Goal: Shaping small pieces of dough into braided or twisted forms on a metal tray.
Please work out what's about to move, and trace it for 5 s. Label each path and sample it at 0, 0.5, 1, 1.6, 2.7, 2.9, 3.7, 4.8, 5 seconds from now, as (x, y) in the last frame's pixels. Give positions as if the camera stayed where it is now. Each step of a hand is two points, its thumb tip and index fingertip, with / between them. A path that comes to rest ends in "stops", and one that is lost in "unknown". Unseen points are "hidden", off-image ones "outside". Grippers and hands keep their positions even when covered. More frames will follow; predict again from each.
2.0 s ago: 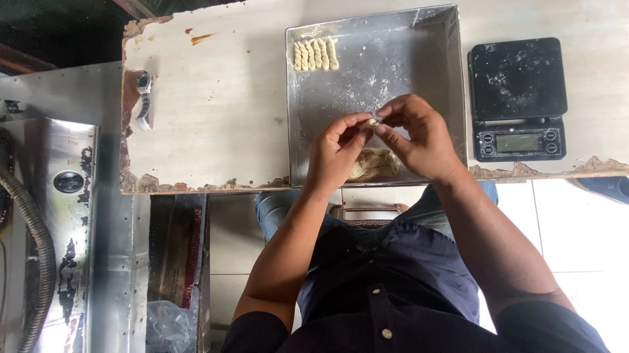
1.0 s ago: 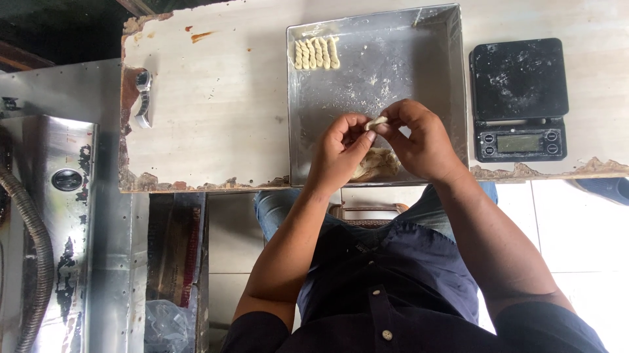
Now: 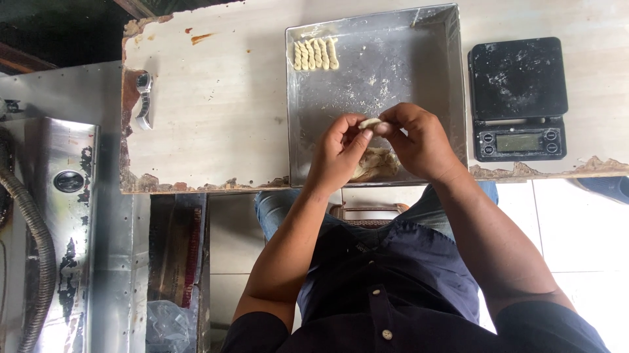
left hand: (370, 133)/(370, 125) (368, 133)/(366, 121) (363, 131)/(365, 120) (371, 131)/(373, 121) (369, 130)/(370, 129) (363, 121)/(365, 115) (365, 132)/(369, 120) (375, 136)/(370, 117) (370, 130)/(370, 114)
right hand: (380, 125)/(380, 123) (376, 126)/(379, 122) (372, 129)/(375, 117) (378, 128)/(379, 123) (376, 135)/(382, 105) (374, 136)/(384, 96) (377, 129)/(377, 116) (370, 131)/(375, 124) (375, 126)/(380, 121)

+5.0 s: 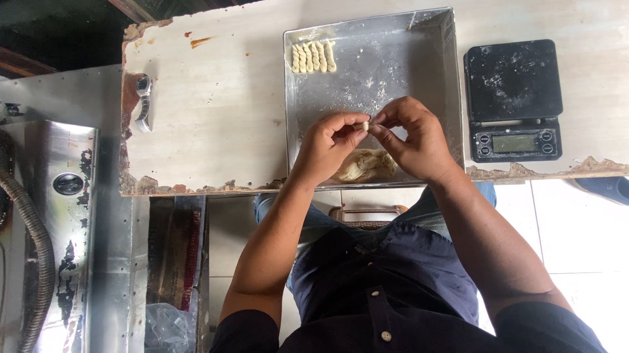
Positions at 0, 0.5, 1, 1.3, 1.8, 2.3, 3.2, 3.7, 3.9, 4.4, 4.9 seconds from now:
right hand: (372, 128)/(377, 123) (370, 126)/(379, 132) (375, 128)/(375, 119) (366, 132)/(369, 118) (371, 127)/(371, 120) (373, 130)/(375, 125) (373, 131)/(374, 123) (370, 143)/(375, 134) (371, 138)/(377, 112) (371, 131)/(379, 105) (373, 131)/(375, 109)

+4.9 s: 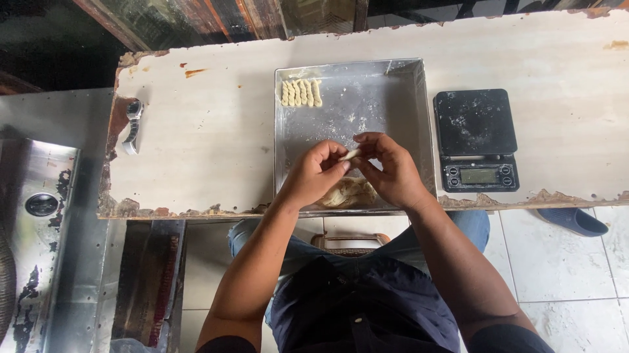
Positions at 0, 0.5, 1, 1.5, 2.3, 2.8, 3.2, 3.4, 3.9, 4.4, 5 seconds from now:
left hand: (348, 165)/(349, 156) (346, 164)/(348, 149) (345, 165)/(348, 153) (347, 159)/(347, 161) (339, 161)/(344, 152) (342, 155)/(340, 146) (358, 167)/(356, 146) (350, 168)/(348, 129) (348, 166)/(350, 137) (348, 161)/(349, 146) (345, 164)/(346, 155)
right hand: (355, 162)/(356, 142) (354, 165)/(358, 147) (354, 162)/(354, 153) (353, 165)/(354, 138) (358, 163)/(357, 160) (350, 167)/(352, 160) (353, 163)/(357, 159) stops

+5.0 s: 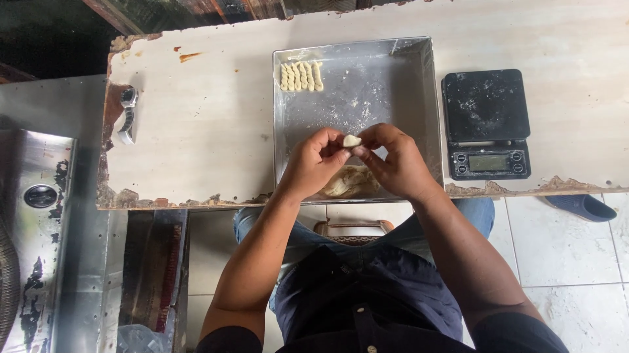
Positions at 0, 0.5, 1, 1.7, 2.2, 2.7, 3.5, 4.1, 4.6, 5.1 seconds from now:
right hand: (355, 150)/(358, 142) (360, 148)/(361, 145) (358, 150)/(360, 147) (353, 146)/(353, 140) (351, 153)/(353, 138) (354, 152)/(355, 130) (358, 152)/(360, 143) (358, 153)/(358, 136) (352, 154)/(366, 158) (354, 147)/(365, 146)

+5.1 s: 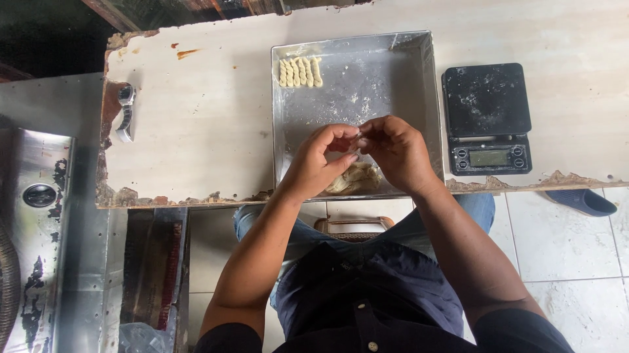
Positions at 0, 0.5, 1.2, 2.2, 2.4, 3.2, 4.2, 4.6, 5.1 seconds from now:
small piece of pale dough: (357, 139) (351, 140) (352, 137) (353, 136) (355, 136) (355, 139) (359, 141) (361, 180) hidden
left hand: (357, 155)/(356, 131) (343, 141)/(347, 125) (345, 143)/(349, 128) (348, 144)/(348, 124) (351, 147)/(349, 126) (345, 141)/(352, 131) (314, 136)/(313, 129) (284, 146)/(326, 122) (287, 167)/(347, 139)
right hand: (355, 142)/(365, 141) (356, 149)/(359, 142) (355, 141)/(370, 149) (359, 141)/(363, 136) (356, 143)/(361, 138) (356, 146)/(360, 136) (354, 140)/(360, 136) (331, 182)/(330, 168) (311, 212)/(312, 129)

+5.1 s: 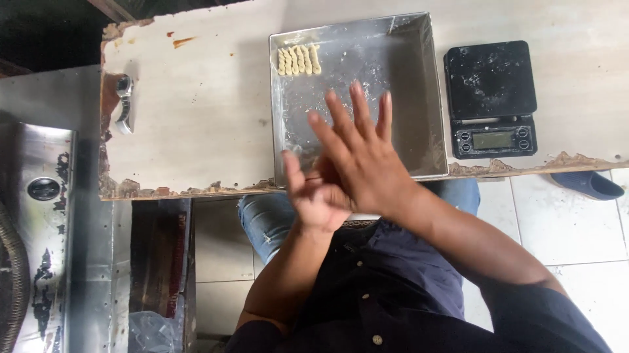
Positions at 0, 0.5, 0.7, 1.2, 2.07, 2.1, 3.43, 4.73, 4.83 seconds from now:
left hand: (288, 155)/(348, 126) (317, 179)/(372, 148) (303, 200)/(360, 165) (322, 203)/(373, 172) (307, 238)/(350, 185) (307, 242)/(350, 188) (352, 265)/(332, 188) (358, 278)/(357, 200) (336, 268)/(334, 188)
right hand: (313, 199)/(313, 115) (308, 323)/(289, 250) (335, 258)/(342, 185) outside/(296, 293) (344, 287)/(348, 211) (349, 269)/(356, 197) (393, 327)/(370, 230) (398, 339)/(372, 238) (395, 339)/(369, 244)

